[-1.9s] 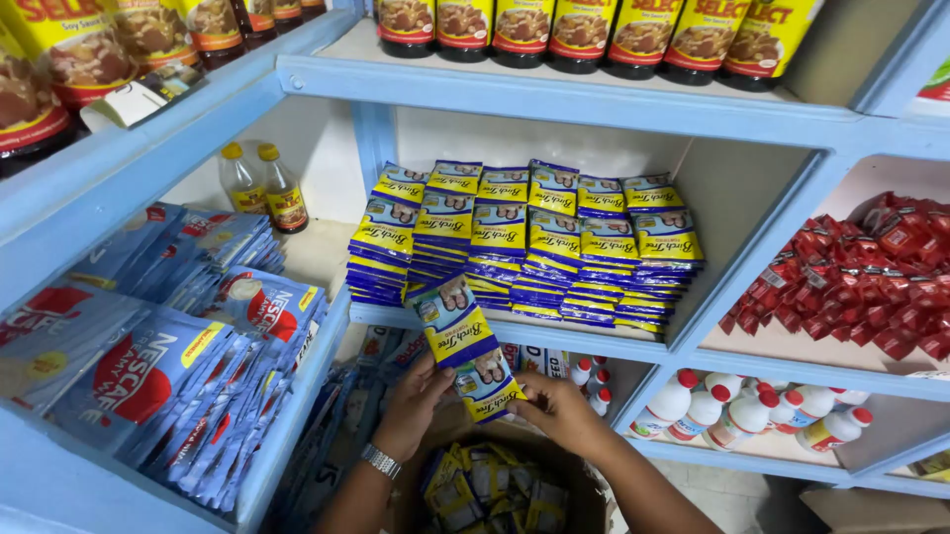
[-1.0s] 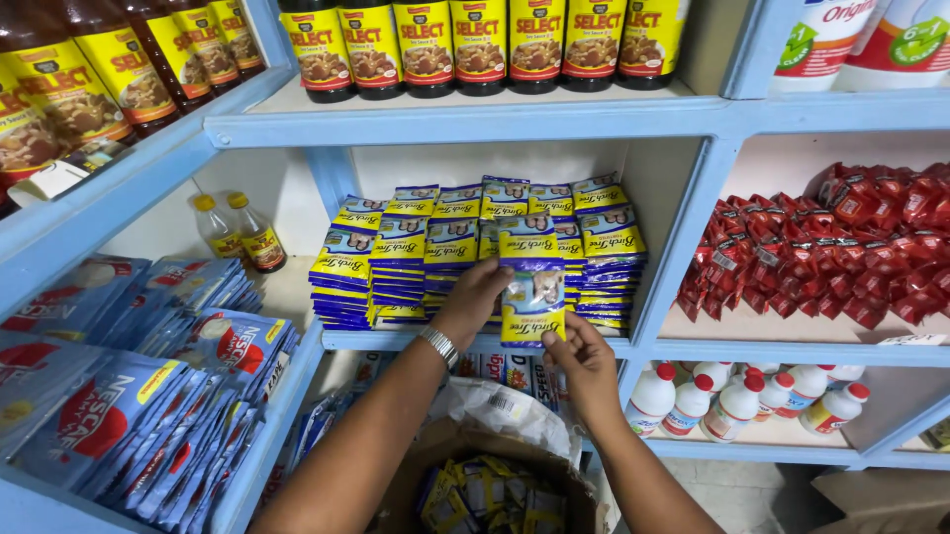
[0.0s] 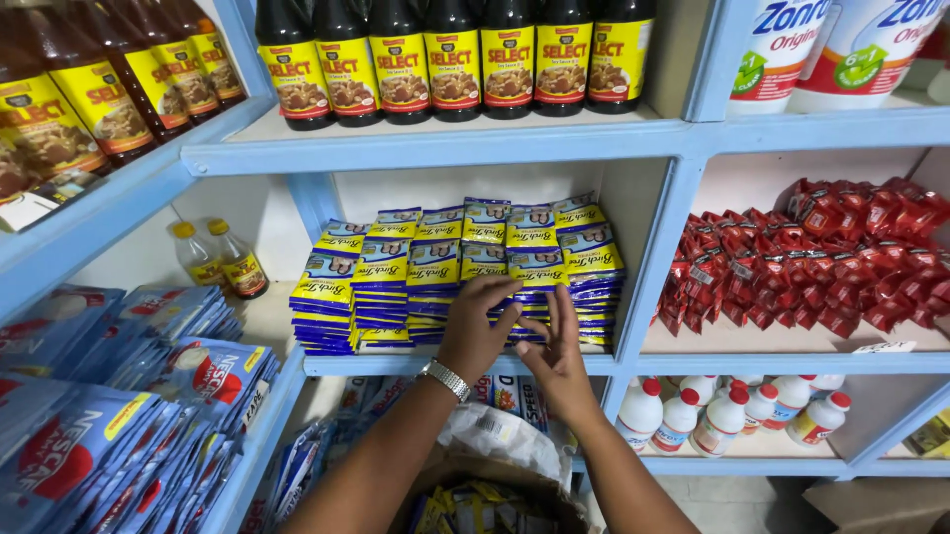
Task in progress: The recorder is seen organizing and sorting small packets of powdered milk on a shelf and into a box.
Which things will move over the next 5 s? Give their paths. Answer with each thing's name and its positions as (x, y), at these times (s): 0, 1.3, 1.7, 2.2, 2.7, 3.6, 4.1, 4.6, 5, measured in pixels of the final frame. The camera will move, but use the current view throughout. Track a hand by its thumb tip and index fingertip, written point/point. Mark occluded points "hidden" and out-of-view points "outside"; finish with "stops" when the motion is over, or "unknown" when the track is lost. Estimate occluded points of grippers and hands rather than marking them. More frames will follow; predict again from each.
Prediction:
yellow Birch Tree twin milk sachet: (534, 249) (496, 226) stops
left hand: (518, 306)/(519, 283) (497, 351)/(504, 328) (413, 423)/(415, 400) (413, 439)/(418, 431) outside outside outside (432, 504)/(437, 492) (406, 533)/(400, 522)
right hand: (521, 348)/(564, 288) (521, 365)/(539, 310) (523, 371)/(530, 321) (494, 462)/(474, 440) (451, 439)/(436, 421) (433, 479)/(417, 467) (429, 532)/(420, 520) outside outside/(408, 526)

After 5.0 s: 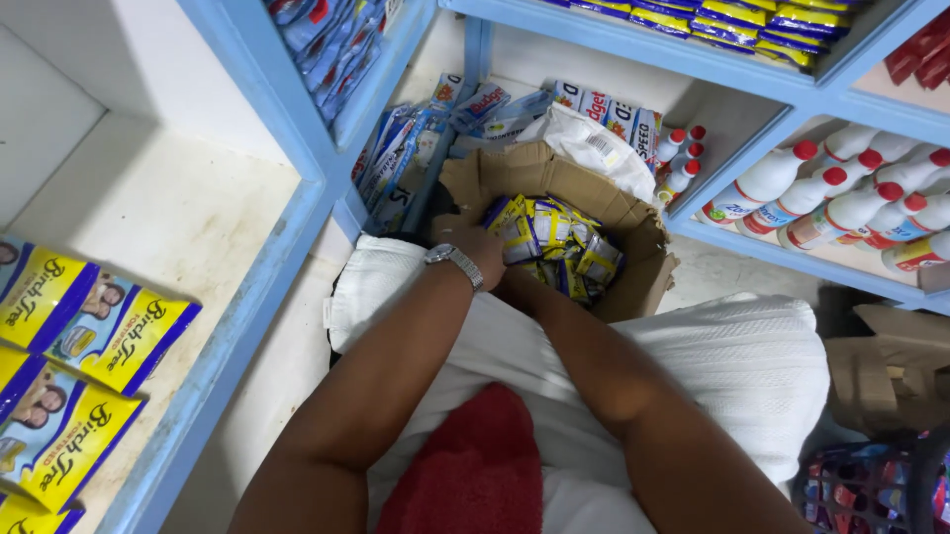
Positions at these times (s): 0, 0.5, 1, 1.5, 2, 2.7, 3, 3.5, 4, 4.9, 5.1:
yellow Birch Tree twin milk sachet: hidden hidden hidden hidden (537, 244) (548, 190) (539, 215) (531, 210) (530, 182) (583, 113) (580, 107)
left hand: (499, 264)/(491, 255) (493, 265)/(485, 253) (524, 266)/(520, 232) (526, 289)/(512, 269) (513, 273)/(507, 244) (534, 180)/(528, 170) (525, 164)/(523, 166) (512, 161)/(515, 155) (515, 156)/(518, 158) (522, 165)/(517, 143) (508, 146)/(499, 134)
right hand: (482, 283)/(478, 269) (529, 224)/(523, 211) (554, 254)/(555, 237) (542, 297)/(531, 279) (548, 230)/(530, 193) (564, 182)/(559, 155) (561, 173)/(563, 154) (540, 196)/(545, 160) (550, 177)/(546, 145) (644, 107)/(646, 86) (649, 101)/(643, 101)

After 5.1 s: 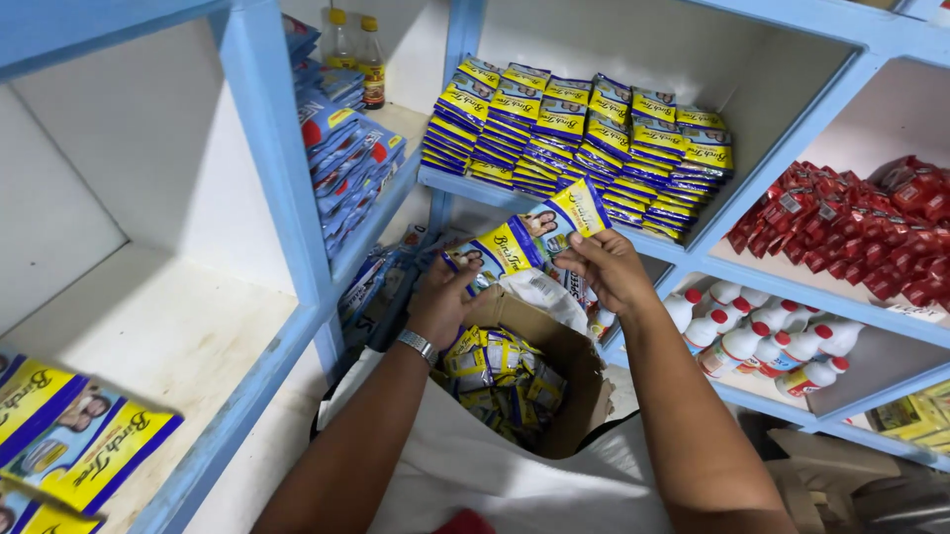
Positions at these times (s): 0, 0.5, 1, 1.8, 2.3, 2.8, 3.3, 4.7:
yellow Birch Tree twin milk sachet: (528, 240) (523, 235) (519, 239) (546, 182) (591, 118) (602, 124) (609, 111) (611, 104)
left hand: (476, 267)/(469, 258) (471, 263)/(468, 237) (461, 261)/(461, 248) (481, 170)/(474, 154) (550, 83)/(551, 62) (575, 83)/(575, 75) (601, 111)/(597, 96) (618, 135)/(614, 111)
right hand: (577, 237)/(573, 237) (574, 244)/(569, 239) (574, 242)/(569, 235) (601, 232)/(598, 224) (615, 182)/(620, 176) (599, 172)/(617, 163) (586, 168)/(612, 130) (587, 189)/(624, 143)

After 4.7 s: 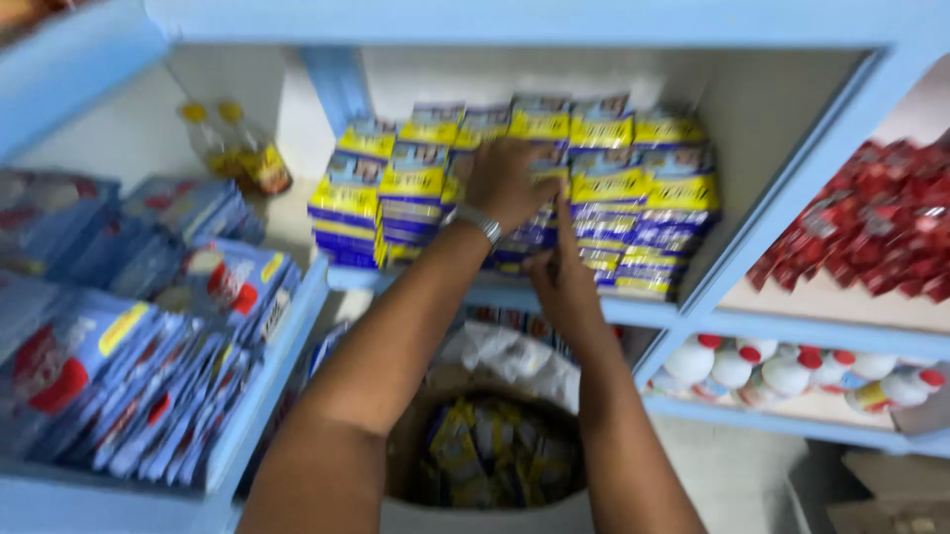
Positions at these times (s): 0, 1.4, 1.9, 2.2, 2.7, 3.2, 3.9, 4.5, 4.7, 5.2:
yellow Birch Tree twin milk sachet: hidden hidden hidden hidden hidden (494, 383) (463, 341) (445, 327) (447, 325) (440, 331)
left hand: (560, 185)/(551, 151) (490, 402)/(488, 413) (472, 395)/(476, 409) (410, 397)/(417, 411) (481, 377)/(492, 390) (497, 366)/(505, 380) (482, 349)/(477, 327) (452, 332)/(437, 321) (446, 328)/(437, 314) (409, 319)/(417, 319)
right hand: (532, 264)/(567, 200) (511, 394)/(493, 379) (497, 374)/(487, 363) (509, 384)/(486, 363) (503, 388)/(501, 376) (481, 404)/(476, 388) (476, 404)/(467, 378) (485, 350)/(487, 331) (481, 340)/(481, 324) (489, 358)/(489, 349)

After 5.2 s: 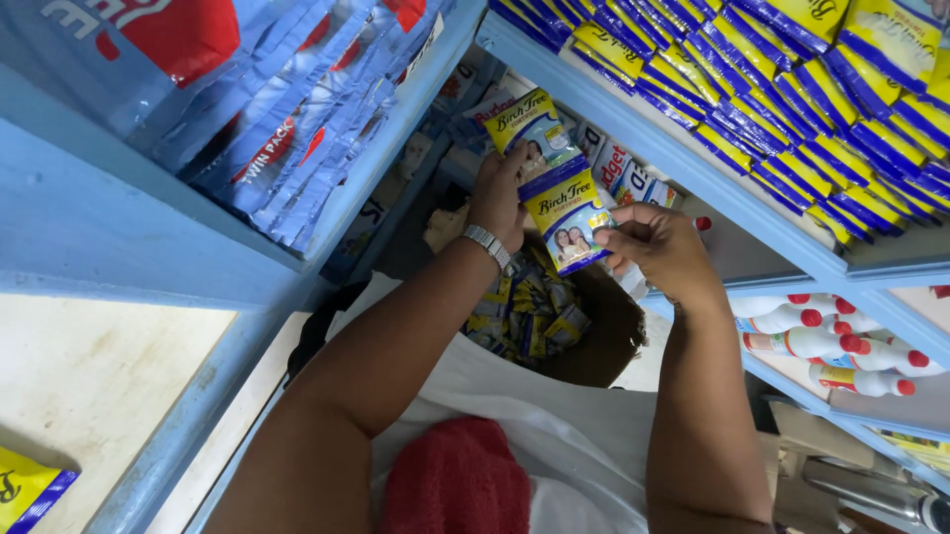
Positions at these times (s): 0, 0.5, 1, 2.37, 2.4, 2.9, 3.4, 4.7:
yellow Birch Tree twin milk sachet: (552, 179) (564, 207) (573, 196) (722, 34) (723, 34) (736, 20) outside outside
left hand: (519, 147)/(523, 152) (509, 183)/(520, 181) (530, 186)/(531, 169) outside (697, 3)/outside (667, 89)/(658, 42) (691, 39)/outside (726, 8)/outside
right hand: (602, 238)/(602, 227) (635, 254)/(621, 235) (647, 251)/(643, 242) (713, 149)/(714, 129) (713, 148)/(714, 128) (707, 140)/(711, 111) (692, 135)/(742, 85) (692, 126)/(774, 59)

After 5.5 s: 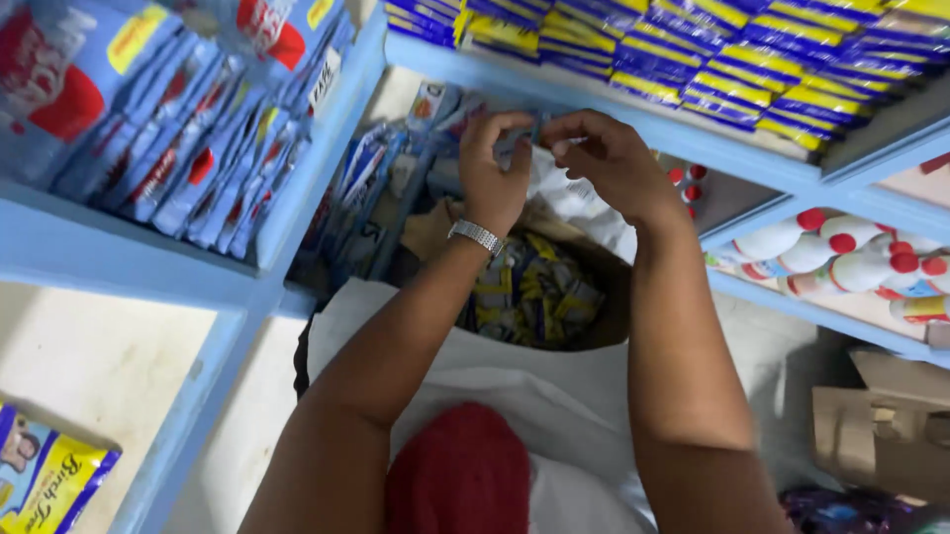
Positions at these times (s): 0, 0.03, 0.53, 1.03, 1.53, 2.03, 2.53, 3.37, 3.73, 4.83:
yellow Birch Tree twin milk sachet: hidden hidden hidden hidden hidden hidden (541, 259) (577, 214) (556, 221) (535, 180)
left hand: (523, 142)/(525, 122) (519, 155)/(518, 138) (496, 216)/(504, 215) (507, 239)/(495, 221) (504, 222)/(484, 197) (518, 241)/(514, 225) (510, 233)/(507, 226) (541, 218)/(533, 205) (519, 215)/(504, 210) (464, 127)/(472, 153)
right hand: (558, 148)/(550, 129) (551, 158)/(542, 144) (521, 247)/(511, 232) (532, 251)/(517, 233) (531, 256)/(525, 223) (543, 271)/(535, 262) (551, 249)/(549, 246) (622, 173)/(627, 178) (608, 212)/(598, 191) (602, 203)/(597, 169)

